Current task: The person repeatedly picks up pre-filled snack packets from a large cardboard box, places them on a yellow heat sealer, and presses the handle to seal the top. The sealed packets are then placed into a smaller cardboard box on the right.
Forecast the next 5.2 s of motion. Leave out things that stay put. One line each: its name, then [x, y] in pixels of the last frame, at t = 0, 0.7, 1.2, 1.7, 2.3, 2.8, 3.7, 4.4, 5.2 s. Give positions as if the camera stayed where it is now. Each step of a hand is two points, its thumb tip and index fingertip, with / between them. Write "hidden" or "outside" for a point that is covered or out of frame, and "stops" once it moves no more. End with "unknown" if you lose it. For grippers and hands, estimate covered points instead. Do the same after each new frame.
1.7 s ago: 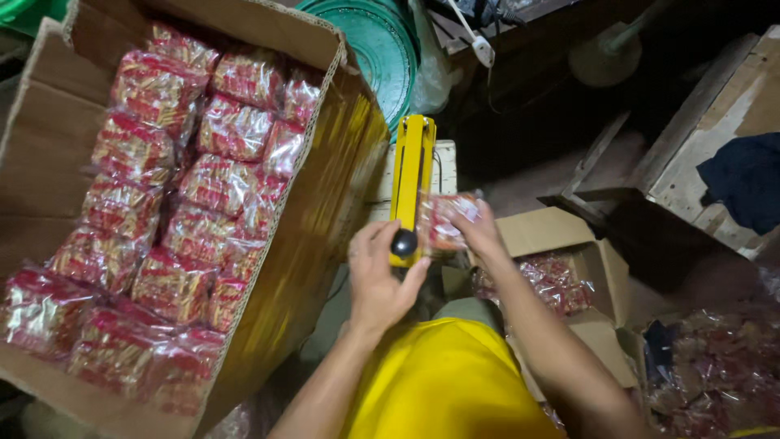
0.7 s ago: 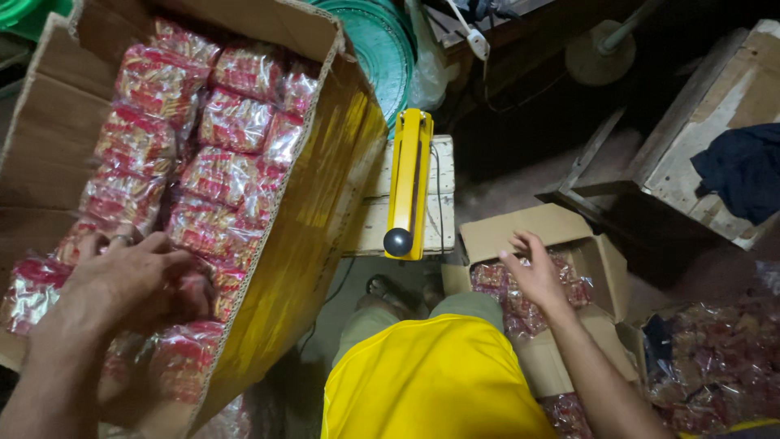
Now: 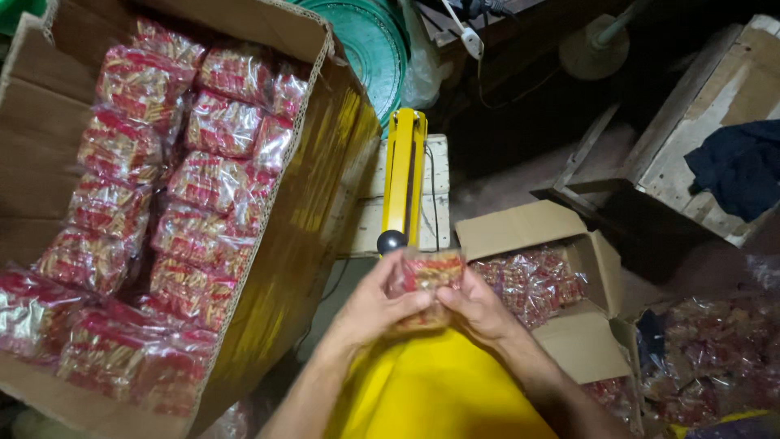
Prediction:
red snack packet: [428, 287] [422, 231] [432, 203] [437, 209] [441, 208] [546, 305] hidden hidden hidden
red snack packet: [172, 373] [172, 373] [172, 373] [172, 373] [172, 373] [172, 373] [424, 279] [440, 292] [425, 226]
left hand: [435, 304]/[419, 252] [382, 223]/[380, 224] [412, 235]/[405, 248] [414, 249]/[406, 259] [419, 251]/[408, 235] [174, 372]/[208, 304] [407, 308]/[392, 273] [404, 278]/[393, 269] [386, 239]/[385, 236]
right hand: [431, 292]/[419, 261] [417, 220]/[428, 214] [422, 192]/[438, 194] [428, 201]/[443, 197] [424, 201]/[447, 189] [541, 296]/[560, 296] [429, 286]/[422, 256] [443, 283]/[441, 264] [421, 212]/[433, 204]

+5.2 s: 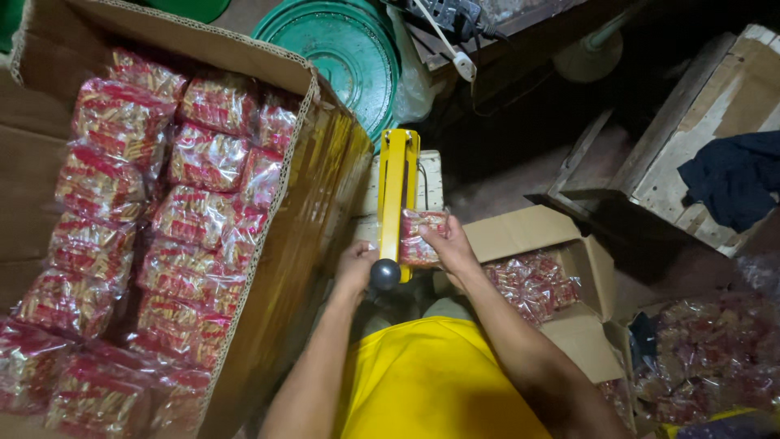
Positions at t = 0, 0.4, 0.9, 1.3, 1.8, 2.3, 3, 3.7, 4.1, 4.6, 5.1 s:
red snack packet: [422, 238] [426, 225] [432, 221] [431, 225] [489, 283] [533, 313] hidden hidden hidden hidden hidden
red snack packet: [100, 399] [100, 399] [100, 399] [100, 399] [100, 399] [100, 383] [285, 358] [447, 321] [427, 278] [435, 223] [434, 223]
left hand: [382, 250]/[381, 247] [414, 257]/[411, 262] [421, 275]/[410, 280] [418, 274]/[408, 276] [260, 361]/[277, 332] [199, 399]/[211, 361] [290, 383]/[252, 344] [419, 324]/[409, 324] [379, 270]/[382, 274] [378, 232]/[377, 223] [415, 270]/[409, 275]
right hand: [418, 226]/[430, 217] [418, 214]/[433, 210] [418, 212]/[435, 208] [415, 211]/[436, 206] [493, 270]/[512, 257] [537, 294]/[556, 290] [417, 397]/[373, 318] [467, 303]/[440, 293] [426, 274]/[435, 258] [417, 215]/[432, 208] [424, 216]/[439, 204]

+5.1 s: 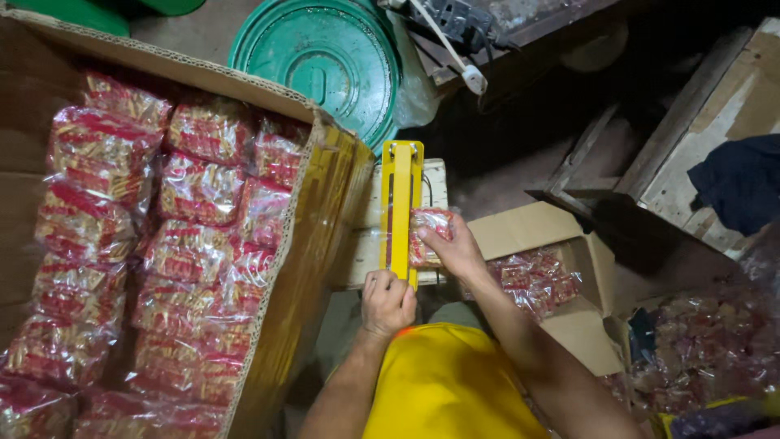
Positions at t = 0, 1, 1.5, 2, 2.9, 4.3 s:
yellow heat sealer handle with black knob: [401, 216] [398, 232] [398, 232] [398, 232] [398, 232] [400, 217]
red snack packet: [431, 237] [497, 312] [531, 312] hidden hidden hidden
red snack packet: [116, 418] [143, 418] [155, 417] [433, 361] [430, 270] [430, 228]
left hand: [412, 287]/[406, 291] outside/[199, 405] outside/[149, 423] [413, 382]/[407, 341] [382, 293]/[385, 293] [413, 293]/[408, 286]
right hand: [421, 229]/[436, 214] [492, 300]/[509, 281] [515, 313]/[527, 293] [452, 349]/[441, 310] [426, 265]/[442, 252] [408, 224]/[434, 206]

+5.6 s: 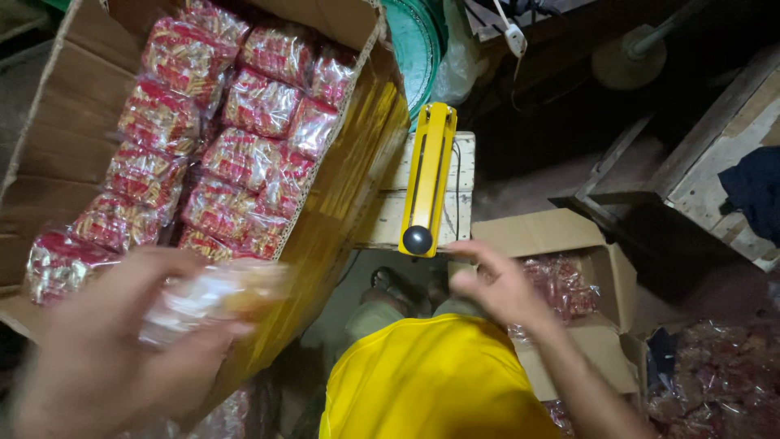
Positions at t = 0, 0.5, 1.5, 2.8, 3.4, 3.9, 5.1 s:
red snack packet: [213, 300] [452, 274] [453, 196] [548, 306] hidden hidden hidden
red snack packet: [67, 268] [67, 268] [67, 268] hidden [90, 271] [449, 306] [461, 200]
left hand: [242, 333]/[205, 266] [439, 270]/[441, 241] [431, 231]/[425, 239] [163, 259]/[155, 225] [107, 298]/[63, 264] [434, 310]/[434, 279] [435, 243]/[427, 249]
right hand: [460, 278]/[452, 246] [469, 266]/[452, 242] [440, 185]/[457, 181] [550, 302]/[562, 288] [502, 266]/[512, 244] [458, 299]/[445, 277] [453, 196]/[463, 186]

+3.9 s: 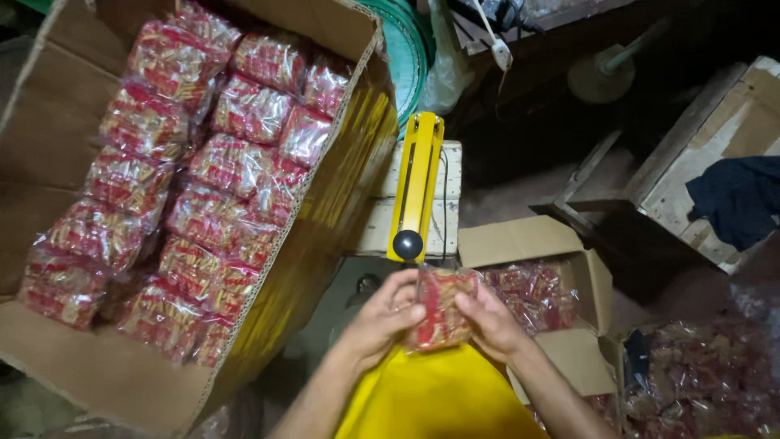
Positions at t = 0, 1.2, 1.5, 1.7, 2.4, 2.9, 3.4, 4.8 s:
red snack packet: [441, 309] [450, 204] [448, 204] [447, 203] [549, 328] hidden hidden hidden
red snack packet: [279, 191] [279, 191] [279, 191] [279, 191] [279, 184] [237, 224] [457, 300] [439, 218]
left hand: [426, 313]/[426, 283] [424, 247]/[417, 254] [423, 249]/[415, 253] [427, 245]/[415, 240] [294, 208]/[266, 187] [248, 255]/[198, 202] [446, 302]/[443, 263] [393, 210]/[391, 213]
right hand: [449, 302]/[435, 281] [441, 201]/[451, 192] [437, 199]/[449, 192] [430, 192]/[447, 187] [549, 321]/[569, 319] [437, 330]/[415, 288] [475, 292]/[458, 253] [423, 220]/[441, 203]

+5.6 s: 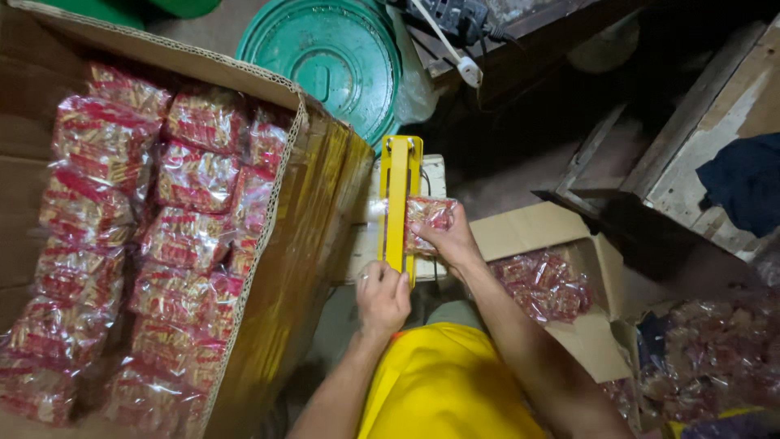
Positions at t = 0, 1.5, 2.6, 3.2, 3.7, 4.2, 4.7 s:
yellow heat sealer handle with black knob: [396, 210] [384, 245] [384, 245] [384, 245] [397, 217] [398, 213] [370, 279]
red snack packet: [430, 224] [549, 322] hidden hidden hidden hidden hidden
red snack packet: [221, 305] [221, 305] [439, 341] [431, 259] [434, 233] [434, 233] [472, 277]
left hand: [407, 274]/[399, 282] [173, 344]/[183, 317] [411, 350]/[414, 315] [383, 245]/[382, 241] [413, 279]/[401, 288] [410, 286]/[401, 290] [331, 365]/[330, 342]
right hand: [409, 225]/[437, 207] [565, 334]/[592, 333] [452, 319]/[432, 295] [417, 259]/[431, 243] [418, 224]/[437, 214] [418, 224]/[436, 216] [482, 272]/[494, 251]

